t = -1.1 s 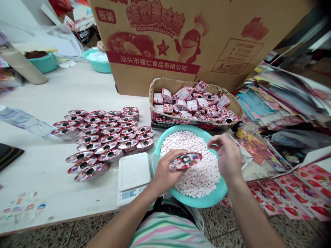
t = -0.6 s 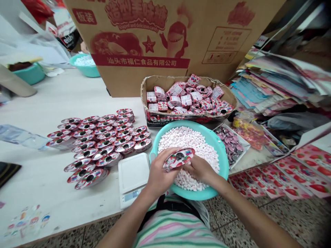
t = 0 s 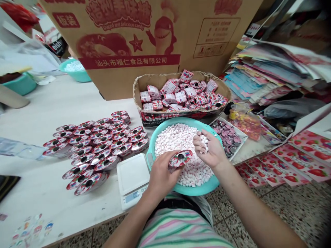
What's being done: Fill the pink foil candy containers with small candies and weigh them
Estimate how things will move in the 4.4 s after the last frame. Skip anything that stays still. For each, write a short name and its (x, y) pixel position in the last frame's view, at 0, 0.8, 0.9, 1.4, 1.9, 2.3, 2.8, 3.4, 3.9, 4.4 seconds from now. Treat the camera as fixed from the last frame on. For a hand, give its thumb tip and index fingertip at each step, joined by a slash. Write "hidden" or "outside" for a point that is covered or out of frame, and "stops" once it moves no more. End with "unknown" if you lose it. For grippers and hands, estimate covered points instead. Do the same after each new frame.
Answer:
pink foil candy container: (180, 159) (180, 162) (180, 162) (181, 162) (180, 162) (181, 163) (176, 155) (172, 155) (126, 176) (128, 177)
handful of small pale candies: (204, 143) (190, 148) (190, 148) (191, 149) (190, 149) (191, 149) (208, 142) (209, 139) hidden hidden
left hand: (181, 166)/(180, 152) (184, 169)/(184, 152) (184, 168)/(184, 153) (185, 168)/(184, 153) (185, 168)/(185, 154) (187, 167)/(187, 154) (182, 160)/(176, 148) (176, 161)/(171, 148) (131, 178)/(126, 170) (107, 197)/(101, 187)
right hand: (199, 130)/(201, 136) (189, 131)/(189, 142) (189, 130)/(190, 143) (187, 131)/(190, 144) (188, 131)/(190, 145) (189, 131)/(192, 146) (205, 126)/(208, 137) (208, 128)/(209, 135) (198, 151)/(200, 157) (194, 162)/(196, 165)

